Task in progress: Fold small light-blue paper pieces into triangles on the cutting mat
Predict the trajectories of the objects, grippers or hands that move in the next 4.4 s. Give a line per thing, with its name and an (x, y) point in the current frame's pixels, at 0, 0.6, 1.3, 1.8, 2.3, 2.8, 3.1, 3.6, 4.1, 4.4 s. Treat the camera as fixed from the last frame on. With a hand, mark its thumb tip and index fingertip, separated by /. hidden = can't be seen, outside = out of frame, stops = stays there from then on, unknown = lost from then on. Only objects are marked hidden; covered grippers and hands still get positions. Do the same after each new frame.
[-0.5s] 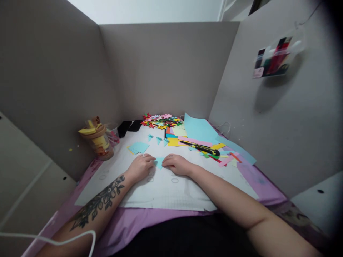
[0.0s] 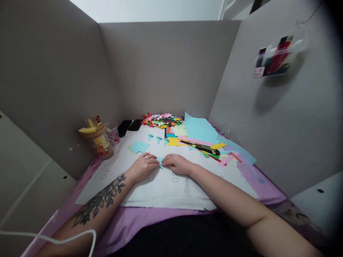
small light-blue folded paper: (160, 162) (161, 163) (162, 162) (162, 160) (161, 161) (160, 160) (160, 162) (162, 157) (160, 155) (159, 155)
left hand: (155, 167)/(160, 168) (159, 162)/(159, 165) (159, 161)/(160, 163) (160, 161)/(159, 162) (158, 159)/(157, 158) (155, 158)/(154, 156) (156, 158)/(156, 157) (157, 158)/(157, 159) (160, 158)/(157, 150) (161, 158)/(158, 151)
right hand: (167, 165)/(161, 167) (169, 168)/(163, 173) (171, 169)/(162, 170) (171, 169)/(163, 172) (171, 171)/(162, 173) (165, 172)/(159, 169) (168, 173)/(166, 174) (168, 159)/(165, 155) (166, 157)/(167, 161) (165, 159)/(165, 161)

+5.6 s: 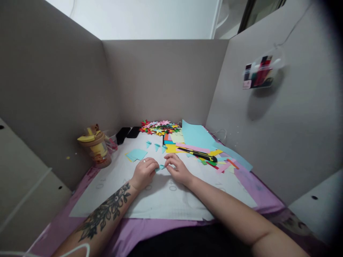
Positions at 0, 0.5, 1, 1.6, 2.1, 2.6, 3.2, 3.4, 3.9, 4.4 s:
small light-blue folded paper: (161, 167) (158, 164) (158, 163) (157, 165) (157, 165) (156, 164) (163, 160) (165, 160) (170, 157) (165, 167)
left hand: (154, 168)/(159, 169) (157, 166)/(156, 161) (158, 166)/(155, 160) (160, 167)/(159, 161) (160, 166)/(158, 162) (158, 166)/(156, 160) (160, 165)/(157, 157) (160, 166)/(158, 159) (158, 166)/(158, 158) (161, 166)/(162, 167)
right hand: (168, 166)/(166, 167) (166, 165)/(163, 167) (165, 167)/(163, 167) (165, 166)/(164, 166) (165, 166)/(164, 166) (165, 167)/(163, 164) (163, 165)/(166, 161) (163, 165)/(165, 160) (167, 162)/(169, 158) (167, 166)/(164, 165)

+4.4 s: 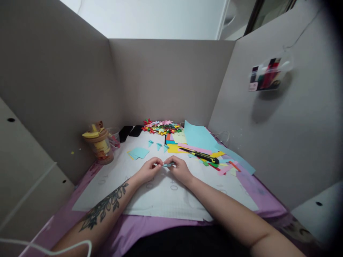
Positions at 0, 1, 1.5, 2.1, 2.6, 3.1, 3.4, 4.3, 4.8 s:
small light-blue folded paper: (167, 166) (167, 165) (169, 159) (169, 160) (168, 161) (171, 158) (169, 159) (166, 159) (166, 154)
right hand: (168, 165)/(166, 164) (170, 165)/(166, 164) (168, 163)/(169, 161) (167, 163)/(168, 161) (166, 164)/(167, 159) (168, 161)/(170, 157) (166, 163)/(168, 156) (177, 152)/(180, 148) (163, 161)/(164, 162)

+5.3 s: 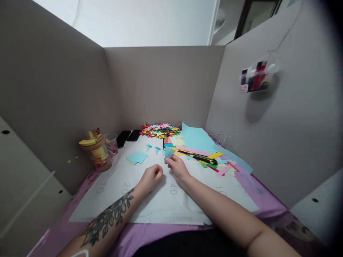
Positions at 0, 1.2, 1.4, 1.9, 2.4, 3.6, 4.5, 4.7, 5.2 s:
small light-blue folded paper: (168, 153) (160, 170) (161, 169) (162, 168) (162, 168) (163, 166) (163, 161) (163, 165) (162, 170)
left hand: (161, 172)/(162, 174) (158, 167)/(159, 166) (158, 167)/(160, 165) (156, 167)/(161, 164) (158, 169)/(160, 167) (158, 168)/(158, 169) (161, 166)/(156, 164) (163, 171)/(159, 161) (162, 173)/(162, 165)
right hand: (166, 160)/(168, 162) (168, 168)/(162, 167) (167, 167)/(162, 167) (167, 165)/(163, 165) (166, 167)/(164, 165) (167, 166)/(165, 167) (165, 162)/(171, 160) (166, 164)/(170, 161) (164, 167)/(166, 164)

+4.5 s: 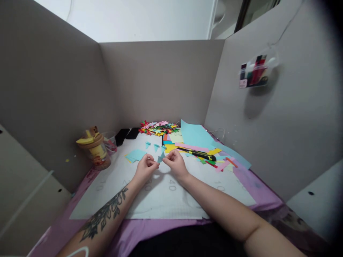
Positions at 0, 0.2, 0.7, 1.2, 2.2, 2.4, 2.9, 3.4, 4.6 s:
small light-blue folded paper: (161, 158) (161, 162) (161, 167) (158, 161) (162, 163) (161, 165) (162, 162) (161, 162) (161, 166)
left hand: (159, 164)/(155, 161) (162, 168)/(158, 158) (160, 170)/(160, 162) (156, 162)/(153, 157) (159, 164)/(161, 162) (159, 165)/(161, 162) (157, 162)/(159, 161) (157, 162)/(159, 162) (160, 165)/(161, 167)
right hand: (164, 159)/(170, 158) (164, 162)/(168, 158) (163, 164)/(165, 161) (164, 161)/(168, 158) (167, 162)/(161, 157) (164, 161)/(161, 161) (163, 161)/(161, 160) (162, 165)/(162, 161) (164, 164)/(163, 167)

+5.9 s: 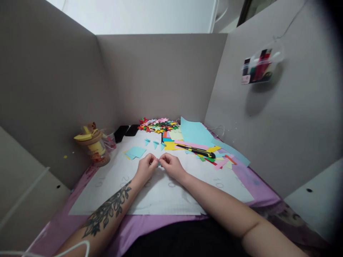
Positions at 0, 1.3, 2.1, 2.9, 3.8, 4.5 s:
small light-blue folded paper: (159, 163) (161, 161) (159, 160) (172, 143) (162, 142) (157, 156)
left hand: (157, 159)/(155, 163) (159, 162)/(158, 158) (159, 154)/(158, 158) (169, 141)/(170, 144) unknown
right hand: (161, 160)/(160, 162) (164, 158)/(165, 160) (162, 157)/(163, 160) (173, 143)/(169, 139) (164, 142)/(163, 144) (159, 150)/(160, 154)

